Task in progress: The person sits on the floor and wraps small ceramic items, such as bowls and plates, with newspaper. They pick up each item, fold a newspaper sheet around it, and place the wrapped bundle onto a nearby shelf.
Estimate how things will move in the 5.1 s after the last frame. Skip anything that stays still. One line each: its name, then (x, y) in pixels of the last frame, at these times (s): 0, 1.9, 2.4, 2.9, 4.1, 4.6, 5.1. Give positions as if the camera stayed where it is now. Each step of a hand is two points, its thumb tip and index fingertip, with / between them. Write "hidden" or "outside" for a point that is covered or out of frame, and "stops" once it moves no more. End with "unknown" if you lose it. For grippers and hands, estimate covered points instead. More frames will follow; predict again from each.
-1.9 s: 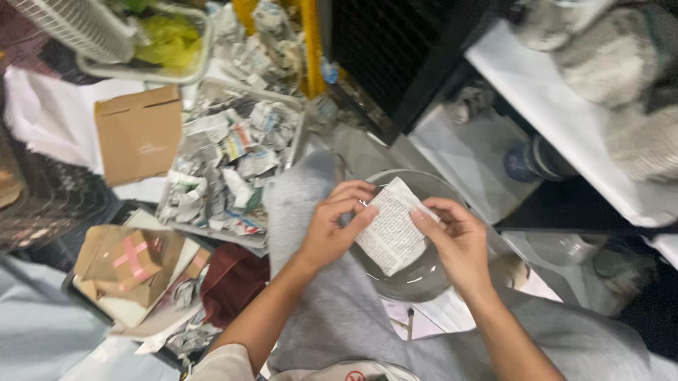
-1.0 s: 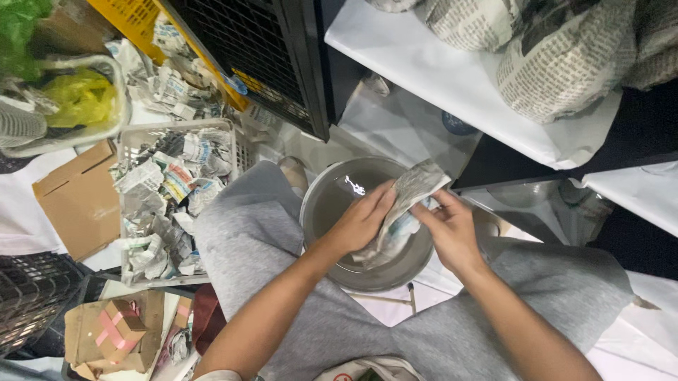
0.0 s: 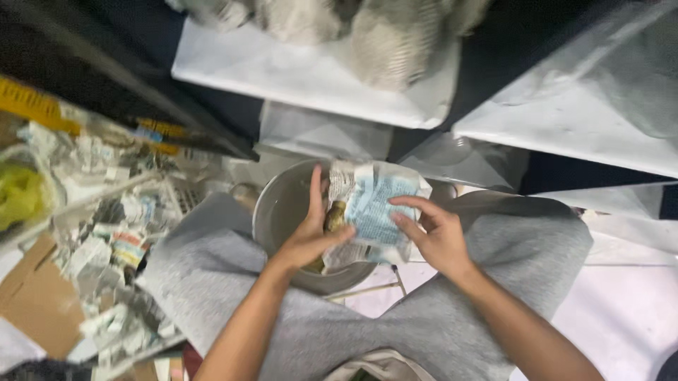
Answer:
newspaper sheet with a light blue panel: (373, 215) (445, 174) (324, 192) (216, 264) (209, 372) (209, 360) outside
left hand: (358, 229)/(316, 163) (406, 273)/(407, 244) (347, 263)/(353, 236) (241, 324)/(194, 293) outside outside outside

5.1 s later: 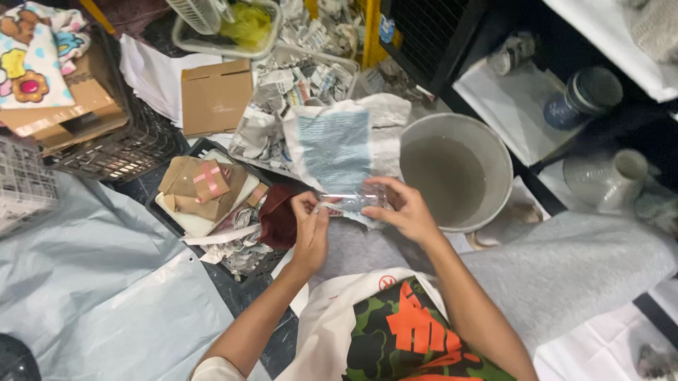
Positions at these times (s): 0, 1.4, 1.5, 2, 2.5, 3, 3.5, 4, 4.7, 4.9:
newspaper sheet with a light blue panel: (345, 151) (344, 162) (342, 159) (354, 162) (376, 172) (379, 177) (382, 179) (381, 190) (388, 192) (387, 193)
left hand: (323, 209)/(338, 202) (337, 203)/(334, 211) (336, 204)/(335, 210) (340, 203)/(307, 186) (346, 208)/(346, 200) (355, 210)/(344, 199) (345, 216)/(336, 167) (348, 202)/(350, 175) (338, 205)/(334, 200) (340, 209)/(339, 200)
right hand: (366, 215)/(366, 185) (389, 187)/(385, 178) (390, 184)/(384, 177) (381, 189)/(389, 183) (387, 184)/(387, 179) (392, 182)/(392, 184) (392, 181)/(399, 170) (399, 181)/(400, 173) (394, 182)/(395, 174) (393, 183)/(396, 171)

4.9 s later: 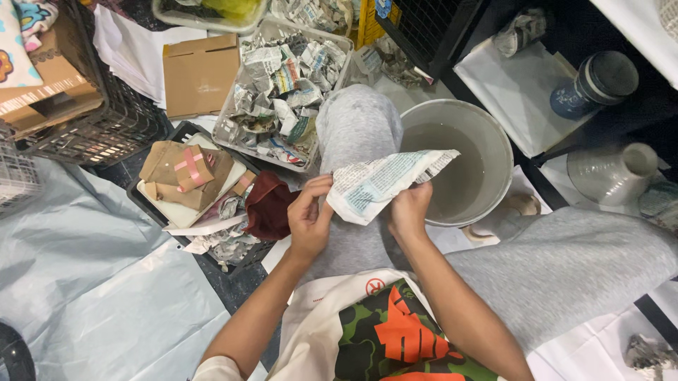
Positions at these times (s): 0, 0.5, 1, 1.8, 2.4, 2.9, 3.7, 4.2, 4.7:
newspaper sheet with a light blue panel: (386, 183) (379, 174) (366, 180) (367, 191) (367, 188) (369, 204) (378, 205) (386, 185) (422, 179)
left hand: (335, 200)/(335, 191) (353, 228)/(351, 198) (355, 194)/(348, 178) (334, 185)/(336, 172) (328, 193)/(339, 178) (332, 203)/(348, 182) (360, 208)/(371, 182) (420, 187)/(394, 158) (467, 195)/(447, 155)
right hand: (392, 172)/(396, 159) (378, 165)/(373, 154) (387, 169)/(372, 162) (360, 203)/(376, 175) (365, 195)/(375, 175) (370, 209)/(370, 188) (391, 179)/(389, 186) (410, 170)/(395, 167) (443, 163)/(427, 163)

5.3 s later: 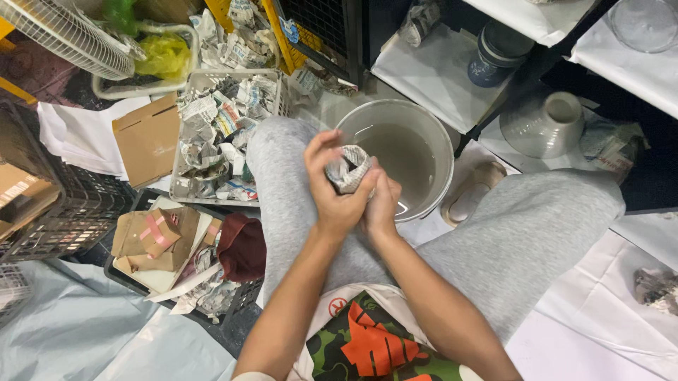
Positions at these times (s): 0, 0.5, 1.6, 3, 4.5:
newspaper sheet with a light blue panel: (349, 170) (361, 182) (402, 123) (442, 77) (430, 54)
left hand: (375, 171)/(341, 153) (367, 150)/(355, 177) (426, 126)/(404, 104) (412, 81)/(405, 67) (404, 141)/(402, 120)
right hand: (378, 164)/(359, 169) (376, 168)/(361, 174) (413, 145)/(407, 138) (422, 61)/(455, 65) (426, 124)/(425, 114)

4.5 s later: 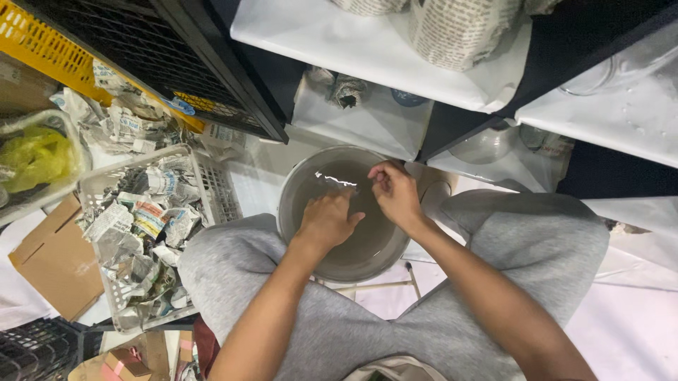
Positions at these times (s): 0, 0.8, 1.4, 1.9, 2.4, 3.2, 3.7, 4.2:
newspaper sheet with red SAIGON masthead: hidden hidden (140, 315) (204, 274) (207, 276) (136, 308) (103, 327) (104, 344)
left hand: (361, 215)/(351, 189) (325, 237)/(320, 222) (222, 319)/(215, 323) (200, 297)/(182, 291) (209, 281)/(200, 281) (118, 356)/(110, 349) outside/(53, 372) outside
right hand: (377, 186)/(372, 176) (376, 232)/(362, 216) (206, 305)/(195, 319) (152, 328)/(142, 318) (152, 330)/(145, 318) (130, 361)/(107, 305) (130, 297)/(134, 286) (162, 287)/(166, 275)

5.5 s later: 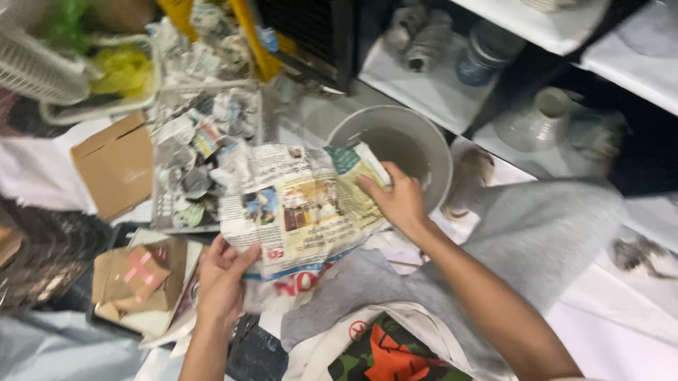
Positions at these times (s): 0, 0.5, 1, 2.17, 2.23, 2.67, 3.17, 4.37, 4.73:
newspaper sheet with red SAIGON masthead: (302, 219) (299, 213) (332, 218) (323, 197) (324, 199) (325, 207) (329, 200) (307, 217) (310, 215)
striped ceramic cup: hidden hidden hidden hidden hidden outside hidden (456, 175) (326, 224)
left hand: (253, 249)/(239, 227) (227, 240)/(222, 237) (357, 236)/(341, 194) (363, 231)/(345, 189) (365, 232)/(345, 189) (364, 233)/(345, 193) (365, 226)/(347, 189) (354, 246)/(337, 214) (333, 279)/(315, 258)
right hand: (360, 179)/(374, 168) (403, 166)/(397, 179) (406, 174)/(413, 161) outside unknown

